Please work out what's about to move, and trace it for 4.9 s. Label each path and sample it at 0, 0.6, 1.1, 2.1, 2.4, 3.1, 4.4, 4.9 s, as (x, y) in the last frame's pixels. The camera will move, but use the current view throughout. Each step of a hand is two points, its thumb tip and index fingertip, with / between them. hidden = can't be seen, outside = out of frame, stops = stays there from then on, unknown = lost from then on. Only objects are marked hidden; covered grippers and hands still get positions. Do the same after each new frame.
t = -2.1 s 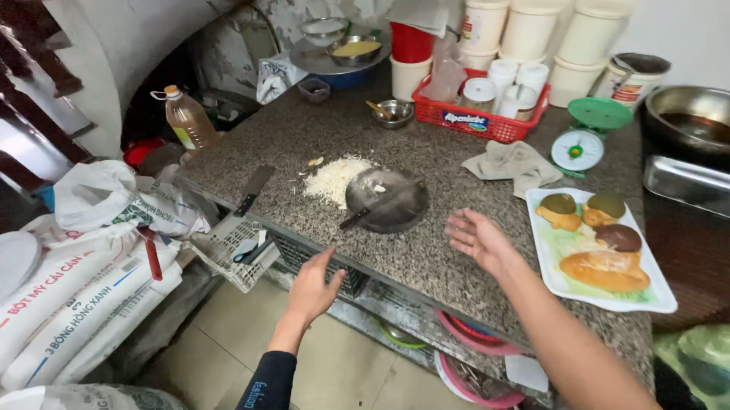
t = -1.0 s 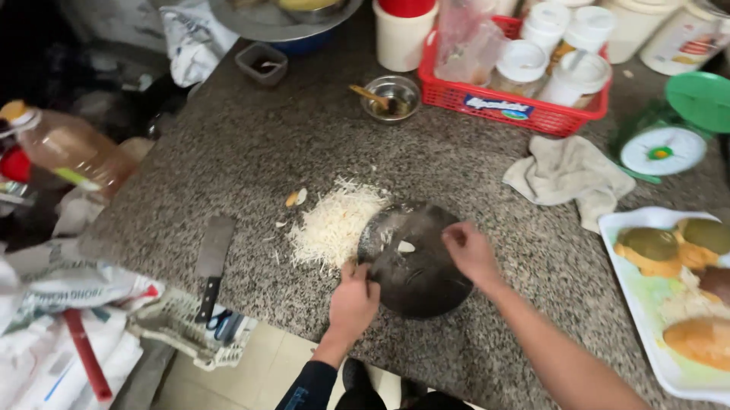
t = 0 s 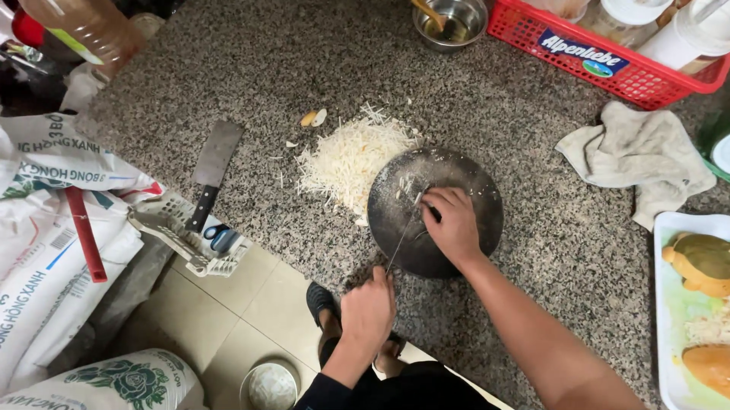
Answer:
long thin knife with black handle: (399, 244) (399, 237) (395, 238) (400, 207) (399, 211) (406, 210) (403, 203) (409, 208)
small white bread slice: (420, 199) (419, 187) (420, 173) (422, 149) (424, 149) (429, 153) stops
left hand: (391, 277)/(379, 283) (389, 270)/(380, 276) (378, 281)/(374, 278) (385, 251)/(377, 255) (382, 255)/(378, 252) (389, 254)/(383, 256) (389, 244)/(382, 248) (393, 250)/(385, 255)
right hand: (423, 207)/(425, 199) (426, 202)/(428, 198) (428, 196)/(431, 194) (432, 183)/(434, 179) (434, 183)/(436, 181) (439, 187)/(442, 181) stops

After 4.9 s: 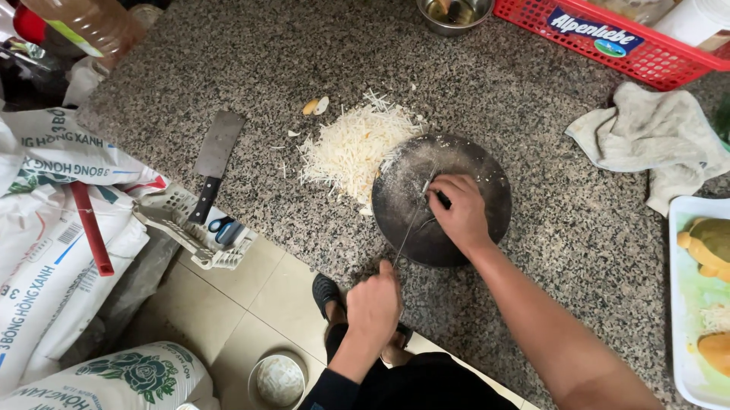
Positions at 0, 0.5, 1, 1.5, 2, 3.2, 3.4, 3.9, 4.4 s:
left hand: (393, 274)/(385, 278) (393, 275)/(386, 277) (389, 276)/(381, 279) (395, 275)/(385, 280) (393, 274)/(387, 278) (390, 290)/(386, 288) (393, 282)/(386, 285) stops

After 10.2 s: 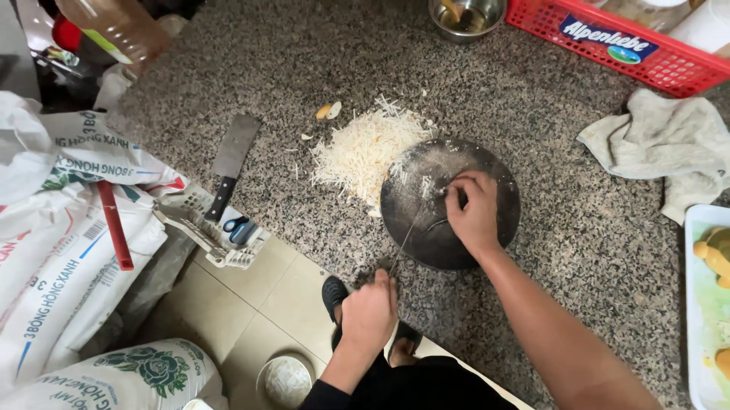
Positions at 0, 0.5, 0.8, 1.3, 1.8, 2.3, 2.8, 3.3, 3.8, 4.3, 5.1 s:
long thin knife with black handle: (403, 245) (370, 219) (390, 233) (302, 190) (274, 175) (285, 185) (292, 185) (325, 176) (403, 207) (408, 225) (403, 239)
golden bread crust piece: (323, 112) (323, 112) (323, 112) (323, 112) (323, 112) (320, 129) (318, 124) (417, 119) (519, 206) (505, 189) (426, 197)
small white bread slice: (334, 110) (334, 110) (334, 110) (334, 110) hidden hidden hidden (438, 130) hidden hidden (554, 229)
left hand: (392, 280)/(383, 285) (362, 254)/(356, 257) (371, 259)/(362, 261) (298, 223)/(289, 234) (267, 211)/(264, 219) (276, 215)/(273, 225) (282, 218)/(289, 233) (311, 209)/(315, 225) (388, 246)/(384, 254) (402, 267)/(396, 272) (398, 269)/(388, 274)
right hand: (451, 189)/(455, 189) (477, 183)/(484, 178) (478, 184)/(484, 178) (394, 139)/(400, 128) (348, 130)/(323, 118) (336, 131)/(338, 133) (328, 137)/(336, 133) (424, 135)/(435, 127) (516, 213)/(527, 210) (504, 192)/(509, 181) (431, 203)/(434, 195)

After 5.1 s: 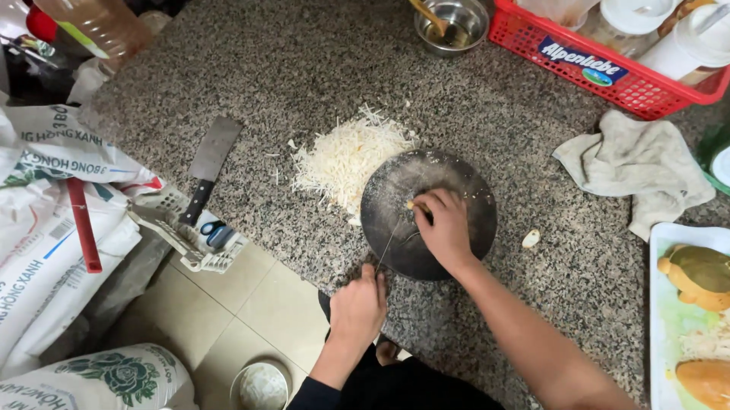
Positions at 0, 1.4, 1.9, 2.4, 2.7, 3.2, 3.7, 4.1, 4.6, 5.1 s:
long thin knife with black handle: (387, 246) (393, 248) (388, 251) (393, 255) (389, 258) (378, 258) (389, 258) (394, 252) (388, 267) (390, 259)
left hand: (381, 276)/(370, 280) (383, 282)/(375, 285) (377, 283)/(368, 286) (377, 289)/(374, 292) (377, 295)/(371, 295) (365, 297)/(361, 296) (376, 291)/(370, 297) (379, 288)/(373, 290) (372, 304)/(368, 301) (377, 294)/(370, 299)

